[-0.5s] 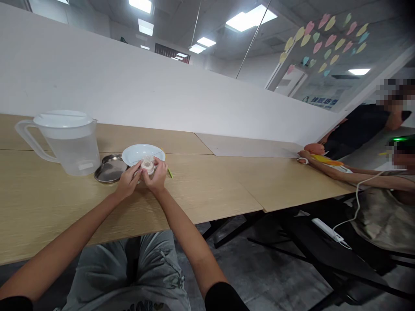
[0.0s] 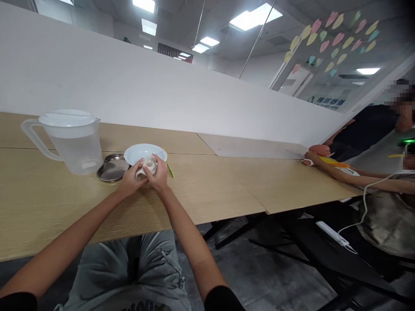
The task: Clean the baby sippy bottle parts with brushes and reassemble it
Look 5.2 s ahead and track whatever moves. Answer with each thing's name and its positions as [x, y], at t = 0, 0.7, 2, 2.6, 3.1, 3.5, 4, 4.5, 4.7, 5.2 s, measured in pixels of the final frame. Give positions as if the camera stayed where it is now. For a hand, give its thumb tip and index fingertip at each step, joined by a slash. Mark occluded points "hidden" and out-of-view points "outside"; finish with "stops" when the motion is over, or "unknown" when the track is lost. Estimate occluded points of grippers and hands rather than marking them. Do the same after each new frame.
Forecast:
left hand: [150, 176]/[143, 159] [151, 177]/[148, 167] [152, 178]/[148, 164] [152, 178]/[148, 164] [152, 178]/[148, 164] [151, 177]/[147, 166] [152, 177]/[149, 166] stops
right hand: [143, 166]/[152, 155] [143, 164]/[152, 155] [158, 158]/[156, 155] [159, 156]/[154, 157] unknown

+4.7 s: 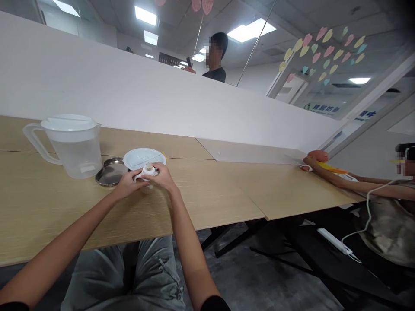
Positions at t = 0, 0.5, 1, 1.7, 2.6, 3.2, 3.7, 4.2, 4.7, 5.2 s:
white bottle collar with nipple: [148, 169] [151, 167] [155, 164] [170, 156] [161, 161] [159, 164] [158, 163] [160, 162] stops
right hand: [143, 174]/[145, 167] [145, 172]/[147, 161] [148, 170]/[151, 157] [162, 157]/[173, 151] [155, 164]/[162, 157] [154, 166]/[158, 159] [153, 166]/[159, 159] unknown

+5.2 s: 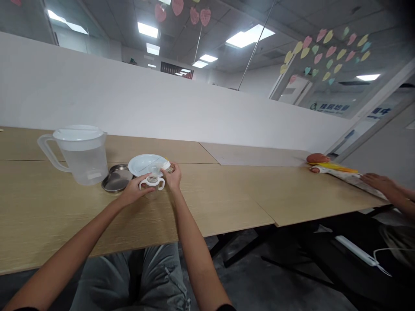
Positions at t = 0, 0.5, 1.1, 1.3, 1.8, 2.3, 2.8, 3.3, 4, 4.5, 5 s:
white bottle collar with nipple: [167, 166] [159, 163] [152, 164] [152, 163] [158, 156] [154, 151] [154, 150] [157, 164] hidden hidden hidden
left hand: [155, 188]/[152, 173] [155, 188]/[152, 174] [155, 188]/[153, 175] [155, 189]/[153, 175] [155, 189]/[153, 175] [155, 188]/[153, 175] [155, 188]/[153, 175] [154, 189]/[153, 175] [155, 188]/[151, 171] [56, 166]/[39, 162] [56, 139]/[59, 145]
right hand: [161, 170]/[168, 163] [155, 167]/[159, 158] [150, 168]/[152, 159] [150, 168]/[151, 158] [156, 161]/[156, 152] [152, 158]/[154, 151] [154, 155]/[156, 150] [161, 167]/[150, 152] [156, 177]/[156, 172] [155, 159]/[159, 160] [157, 156]/[158, 156]

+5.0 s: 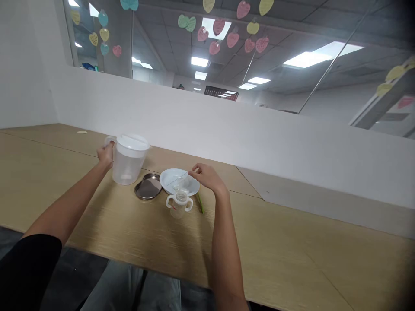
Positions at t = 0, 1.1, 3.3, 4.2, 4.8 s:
translucent lidded water pitcher: [128, 159] [168, 148] [132, 157] stops
yellow sponge brush with green handle: [198, 200] [198, 200] [209, 183] [199, 174] [200, 172]
left hand: [114, 142]/[115, 147] [158, 127]/[153, 132] [152, 165]/[155, 161] [187, 165]/[187, 165] [192, 165]/[191, 168]
right hand: [189, 172]/[191, 172] [201, 172]/[202, 170] [209, 189]/[207, 190] [200, 183]/[199, 181] [200, 185]/[200, 180]

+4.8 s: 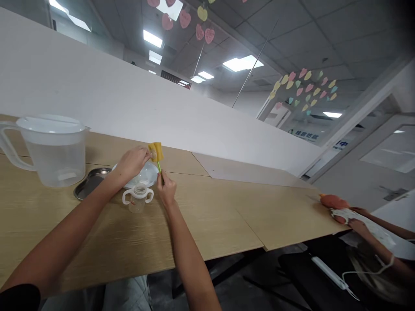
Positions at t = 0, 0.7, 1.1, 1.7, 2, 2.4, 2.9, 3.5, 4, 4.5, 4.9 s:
clear dome bottle cap: hidden hidden hidden hidden hidden hidden hidden [143, 150] [147, 158] [146, 158] [121, 144]
clear weighted bottle straw: [150, 155] [143, 156] [142, 153] hidden hidden hidden [92, 181] stops
left hand: [149, 155]/[148, 159] [143, 154]/[140, 157] [145, 150]/[141, 155] [119, 161]/[113, 166] [109, 173]/[105, 173] [119, 167]/[115, 166] [145, 180]/[146, 173] [144, 150]/[146, 143] [151, 160]/[154, 153] [149, 164]/[150, 163] [125, 141]/[124, 137]

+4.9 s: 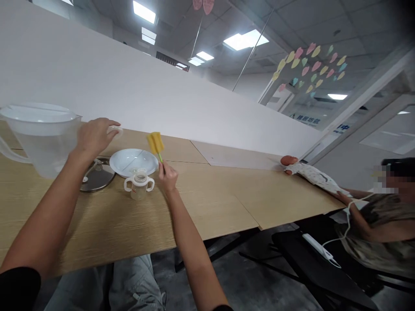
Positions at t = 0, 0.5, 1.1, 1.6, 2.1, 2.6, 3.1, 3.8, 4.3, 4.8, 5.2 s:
clear dome bottle cap: [115, 132] [102, 168] hidden hidden hidden hidden hidden hidden hidden hidden hidden
white bottle collar with nipple: hidden hidden hidden [134, 156] [143, 139] [142, 137] [142, 136] [131, 140] [103, 163] hidden hidden
left hand: [119, 129]/[118, 125] [103, 166]/[109, 158] [129, 152]/[135, 151] [135, 158]/[139, 155] [148, 141]/[140, 118] [144, 141]/[139, 117] [146, 135]/[145, 134] [135, 144]/[139, 136] [104, 171]/[97, 168] [116, 164]/[105, 160] [143, 173]/[143, 168]

